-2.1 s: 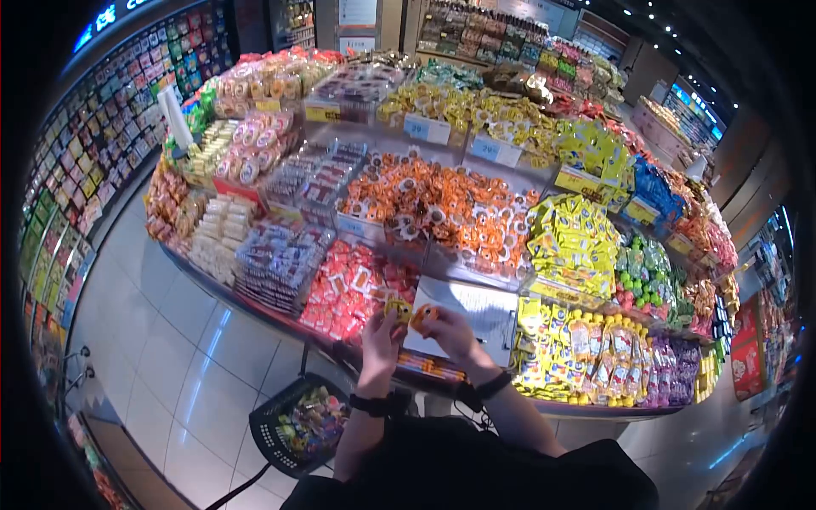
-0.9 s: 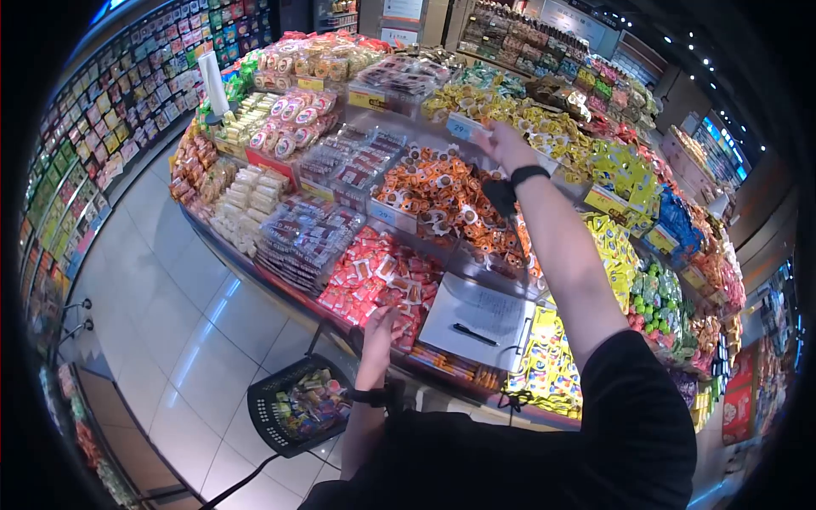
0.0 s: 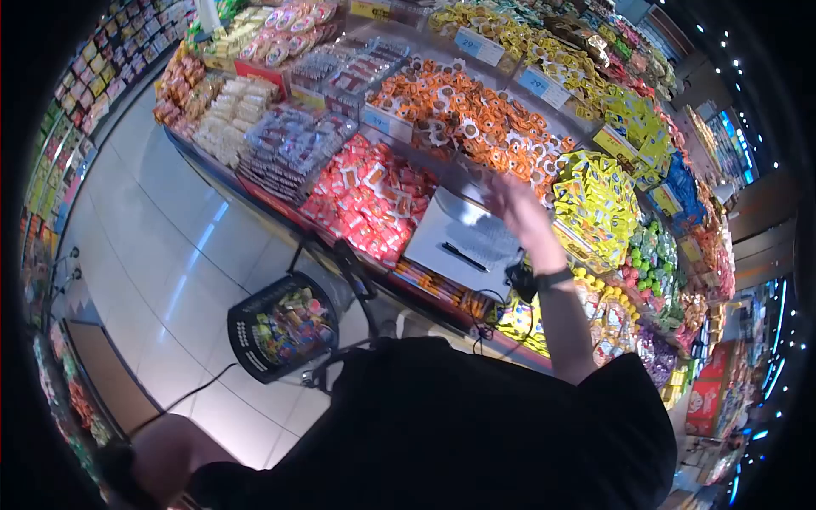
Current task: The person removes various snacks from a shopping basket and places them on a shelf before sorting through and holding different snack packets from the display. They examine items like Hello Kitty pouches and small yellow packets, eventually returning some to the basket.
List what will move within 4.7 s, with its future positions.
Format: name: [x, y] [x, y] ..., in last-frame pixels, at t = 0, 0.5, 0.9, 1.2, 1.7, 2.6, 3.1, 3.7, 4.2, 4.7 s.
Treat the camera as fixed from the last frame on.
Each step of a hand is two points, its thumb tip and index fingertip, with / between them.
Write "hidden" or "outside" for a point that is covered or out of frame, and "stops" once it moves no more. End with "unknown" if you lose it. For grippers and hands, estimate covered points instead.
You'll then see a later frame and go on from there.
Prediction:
blue and red snack packet: hidden hidden hidden hidden hidden hidden hidden [266, 341] [247, 354] [434, 438]
bunch of yellow snack packets: hidden hidden hidden hidden hidden hidden hidden [263, 339] [241, 343] [448, 425]
right hand: [500, 177]/[490, 178] [434, 348]/[432, 339] [377, 407]/[375, 397] [346, 401]/[348, 390] [285, 365]/[290, 358] [289, 351]/[280, 351] [287, 349]/[277, 348] [270, 345]/[267, 337] [243, 363]/[254, 342] [458, 451]/[460, 434]

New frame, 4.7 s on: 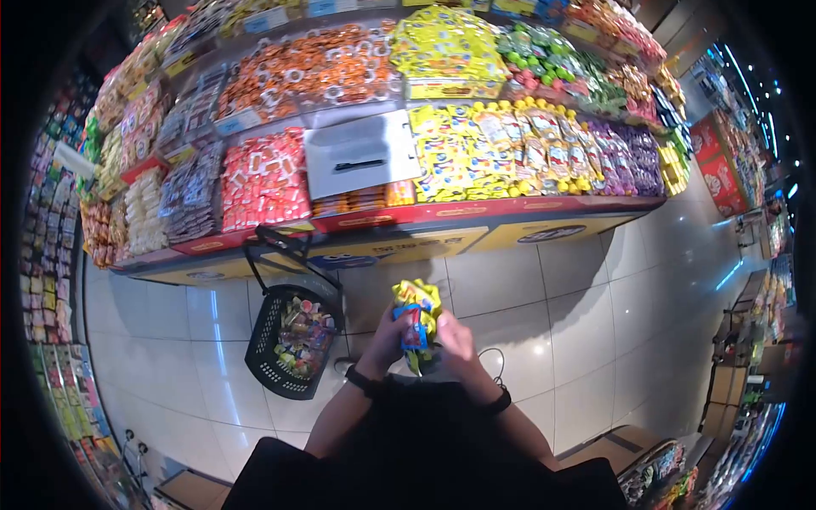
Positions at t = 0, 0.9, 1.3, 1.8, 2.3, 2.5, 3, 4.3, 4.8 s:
blue and red snack packet: [413, 325] [385, 167] [374, 158] [377, 153] [392, 153] [396, 150] [396, 157] [422, 151] [420, 152]
bunch of yellow snack packets: [417, 303] [392, 150] [376, 141] [381, 137] [398, 139] [404, 138] [403, 144] [423, 137] [424, 139]
yellow snack packet with blue logo: hidden [472, 158] [457, 149] [459, 153] [485, 165] [490, 166] [513, 178] [514, 168] [512, 129]
left hand: [408, 316]/[412, 298] [381, 153]/[385, 148] [368, 143]/[369, 138] [376, 138]/[373, 135] [394, 138]/[391, 137] [400, 136]/[397, 136] [397, 142]/[395, 140] [427, 139]/[422, 134] [425, 141]/[421, 136]
right hand: [434, 320]/[428, 303] [485, 147]/[481, 149] [462, 136]/[463, 138] [466, 140]/[465, 142] [490, 164]/[493, 160] [494, 169]/[498, 155] [516, 186]/[524, 172] [515, 174]/[516, 167] [519, 129]/[515, 128]

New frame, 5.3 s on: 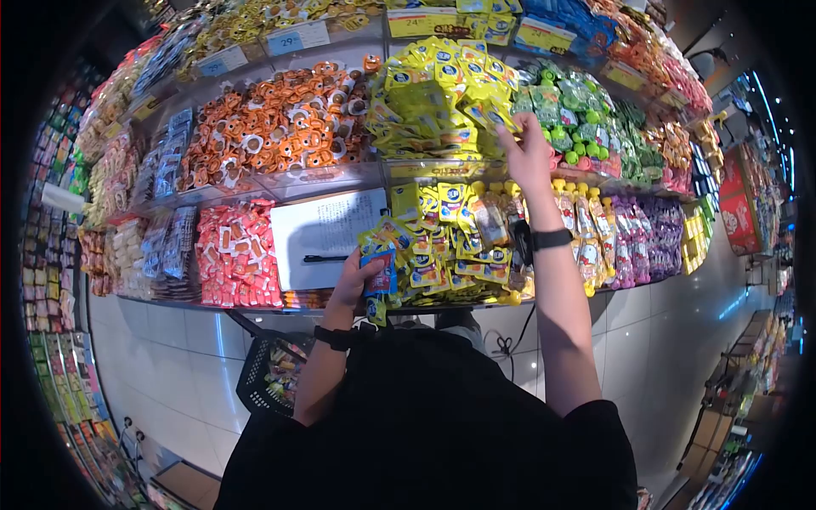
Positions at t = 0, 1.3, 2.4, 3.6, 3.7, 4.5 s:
blue and red snack packet: [377, 272] [430, 235] [547, 291] [596, 152] [599, 143] outside
bunch of yellow snack packets: [385, 250] [408, 219] [430, 251] [396, 264] [397, 261] [354, 268]
left hand: [382, 261]/[384, 241] [411, 233]/[411, 211] [427, 271]/[424, 245] [401, 278]/[393, 252] [401, 277]/[392, 253] [364, 277]/[346, 263]
right hand: [499, 129]/[511, 121] [442, 241]/[444, 235] [565, 294]/[563, 288] [611, 160]/[614, 152] [611, 152]/[615, 145] outside

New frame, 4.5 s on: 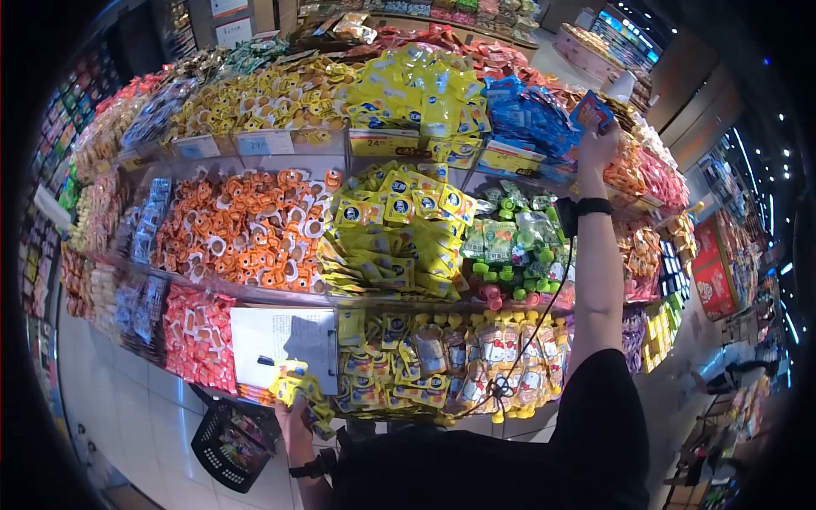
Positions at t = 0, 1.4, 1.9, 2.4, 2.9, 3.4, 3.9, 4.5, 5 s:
bunch of yellow snack packets: [297, 389] [337, 378] [360, 390] [361, 400] [341, 396] [320, 387] [313, 387] [312, 382] [313, 379]
yellow snack packet with blue logo: hidden hidden [381, 398] [394, 406] [425, 410] [427, 401] [430, 400] stops
left hand: [305, 399]/[291, 382] [344, 392]/[334, 363] [367, 413]/[364, 381] [364, 414]/[361, 387] [341, 405]/[336, 382] [320, 397]/[315, 379] [312, 395]/[307, 379] [311, 390]/[307, 375] [313, 388]/[309, 372]
right hand: [592, 114]/[598, 116] [373, 397]/[382, 381] [379, 412]/[389, 400] [401, 412]/[403, 402] [437, 415]/[444, 403] [441, 404]/[439, 394] [444, 402]/[441, 392] stops

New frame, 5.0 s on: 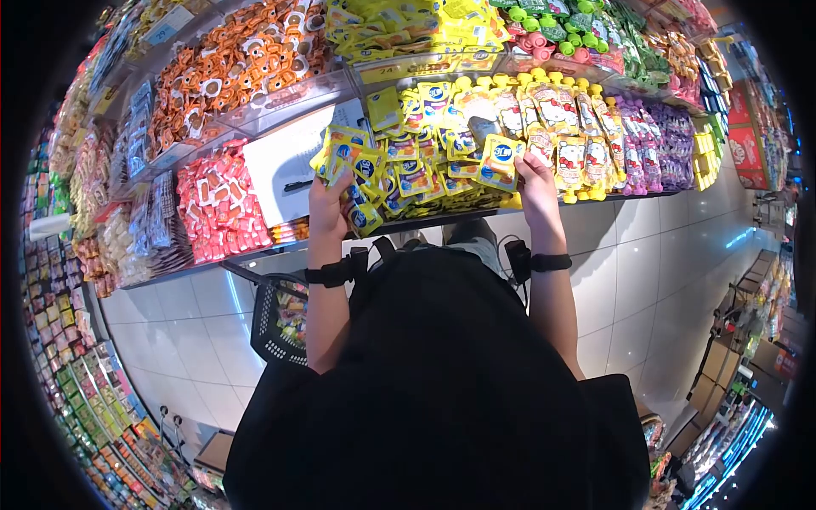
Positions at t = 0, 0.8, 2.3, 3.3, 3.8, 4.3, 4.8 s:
bunch of yellow snack packets: [348, 163] [344, 163] [344, 169] [344, 167] [354, 146] [356, 135] [369, 142]
yellow snack packet with blue logo: [500, 162] [502, 162] [519, 179] [523, 178] [506, 33] [447, 25] hidden
left hand: [350, 171]/[342, 159] [343, 169]/[336, 158] [341, 173]/[335, 162] [343, 174]/[335, 161] [353, 152]/[346, 140] [359, 148]/[350, 136] [372, 155]/[362, 142]
right hand: [518, 159]/[512, 152] [518, 159]/[515, 156] [536, 179]/[533, 173] [540, 177]/[538, 169] [522, 41]/[530, 29] [461, 25]/[464, 8] [422, 141]/[425, 144]

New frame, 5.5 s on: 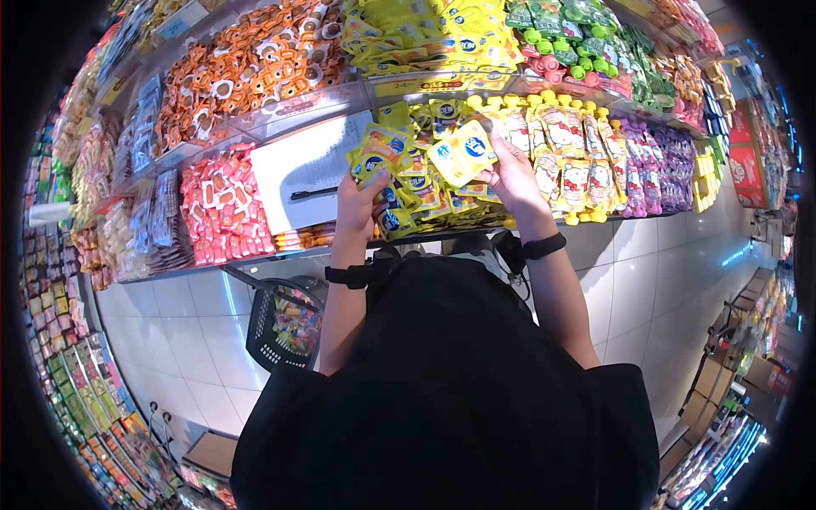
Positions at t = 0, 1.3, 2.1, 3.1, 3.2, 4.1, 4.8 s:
bunch of yellow snack packets: [383, 158] [379, 154] [391, 159] [389, 180] [386, 175] [383, 166] [357, 155]
yellow snack packet with blue logo: [463, 153] [465, 24] hidden hidden hidden hidden hidden
yellow snack packet with blue logo: hidden hidden [442, 121] [413, 134] [406, 128] [459, 27] hidden
yellow snack packet with blue logo: hidden hidden hidden hidden hidden [399, 187] [468, 164]
left hand: [387, 173]/[377, 158] [389, 172]/[375, 152] [407, 174]/[397, 147] [410, 176]/[396, 141] [404, 176]/[389, 141] [361, 148]/[364, 139] [341, 161]/[337, 142]
right hand: [494, 134]/[477, 136] [452, 64]/[465, 39] [444, 106]/[444, 92] [422, 142]/[421, 134] [429, 137]/[424, 126] [460, 7]/[491, 2] [476, 171]/[478, 161]

